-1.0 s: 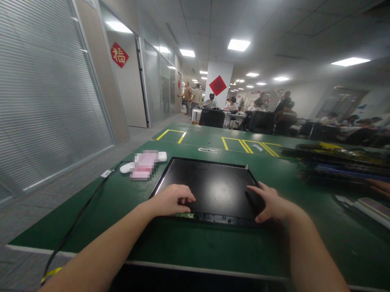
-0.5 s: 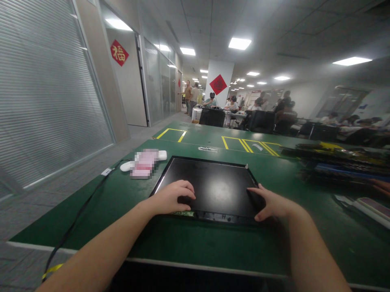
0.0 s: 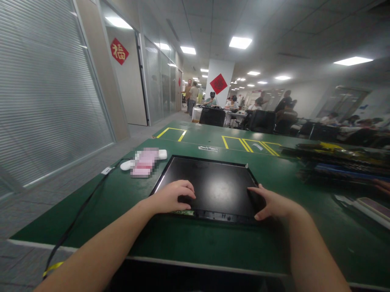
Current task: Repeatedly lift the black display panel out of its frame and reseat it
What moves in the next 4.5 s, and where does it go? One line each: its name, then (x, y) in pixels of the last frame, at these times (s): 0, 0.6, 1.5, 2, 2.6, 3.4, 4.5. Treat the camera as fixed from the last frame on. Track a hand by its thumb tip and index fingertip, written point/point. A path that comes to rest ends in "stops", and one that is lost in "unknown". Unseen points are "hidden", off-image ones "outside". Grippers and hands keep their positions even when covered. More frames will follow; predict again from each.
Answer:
left hand: (189, 209)/(195, 201) (189, 209)/(196, 202) (190, 208)/(195, 203) (191, 208)/(195, 202) (166, 178)/(166, 174) (159, 179)/(167, 175) (163, 179)/(169, 175)
right hand: (259, 222)/(250, 189) (259, 223)/(249, 188) (257, 220)/(253, 186) (254, 216)/(252, 187) (255, 189)/(251, 185) (259, 192)/(253, 185) (262, 192)/(254, 185)

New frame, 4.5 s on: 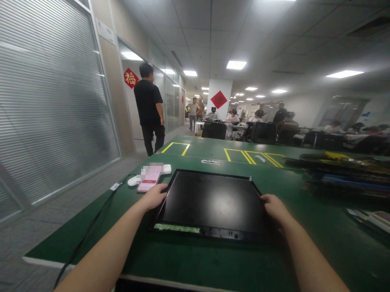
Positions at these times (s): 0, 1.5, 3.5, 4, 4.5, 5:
black display panel: (213, 200) (212, 198) (230, 189) (277, 178) (278, 182) (279, 185)
left hand: (168, 194)/(174, 189) (178, 192)/(179, 182) (174, 182)/(177, 180) (175, 196)/(181, 189) (168, 199)/(181, 191) (168, 199)/(181, 192)
right hand: (268, 206)/(259, 199) (269, 206)/(262, 199) (280, 189)/(282, 188) (293, 187)/(296, 188) unknown

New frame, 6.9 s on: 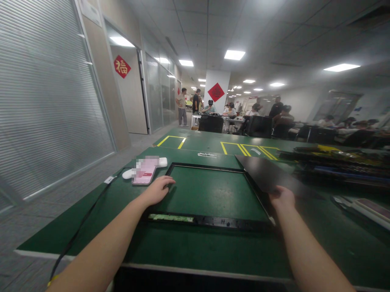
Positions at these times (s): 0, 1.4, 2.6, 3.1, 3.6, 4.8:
black display panel: (271, 178) (220, 172) (202, 181) (206, 183) (206, 184) (207, 186)
left hand: (167, 189)/(177, 185) (157, 166)/(167, 165) (162, 173)/(165, 167) (168, 176)/(172, 168) (168, 177)/(173, 168) (170, 179)/(172, 171)
right hand: (275, 187)/(279, 185) (272, 180)/(269, 176) (256, 185)/(258, 178) (259, 188)/(262, 182) (261, 188)/(261, 183) (260, 189)/(258, 187)

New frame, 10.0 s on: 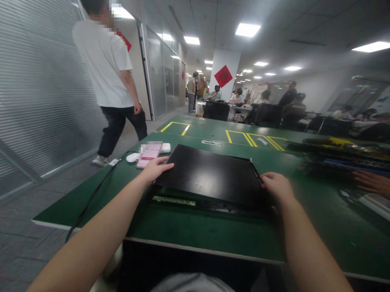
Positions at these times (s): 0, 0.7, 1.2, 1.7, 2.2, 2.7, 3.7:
left hand: (177, 166)/(174, 159) (177, 171)/(175, 169) (175, 172)/(172, 170) (174, 173)/(170, 168) (175, 175)/(171, 169) (189, 194)/(195, 183) (192, 200)/(199, 191)

